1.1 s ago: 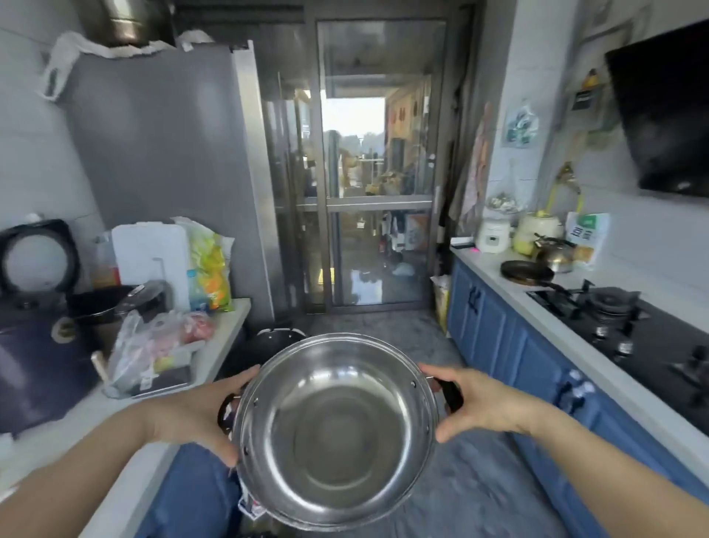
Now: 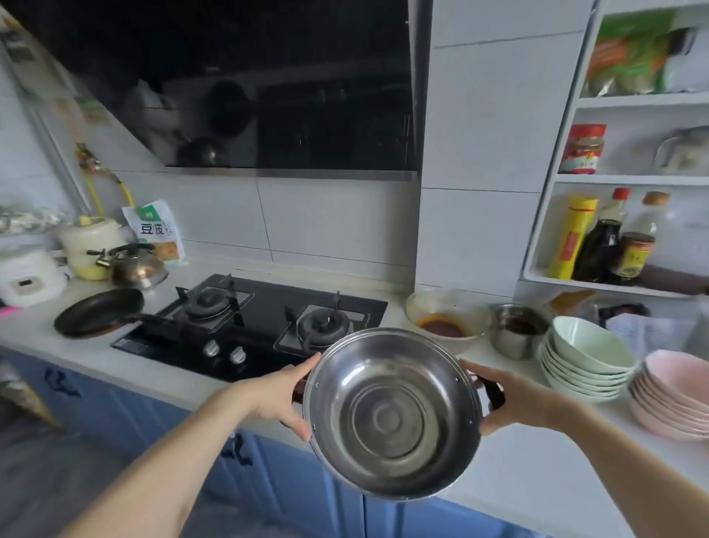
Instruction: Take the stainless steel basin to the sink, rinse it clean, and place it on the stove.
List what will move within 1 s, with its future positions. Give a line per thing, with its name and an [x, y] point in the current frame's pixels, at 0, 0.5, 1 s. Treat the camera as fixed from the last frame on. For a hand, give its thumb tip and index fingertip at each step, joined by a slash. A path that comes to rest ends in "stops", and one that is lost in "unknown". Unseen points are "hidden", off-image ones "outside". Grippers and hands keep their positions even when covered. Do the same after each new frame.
stainless steel basin with black handles: [392, 413] [403, 393] [402, 391]
left hand: [311, 449]/[320, 349] [340, 410]/[346, 347] [348, 415]/[346, 352]
right hand: [481, 434]/[454, 358] [468, 407]/[447, 354] [462, 401]/[446, 358]

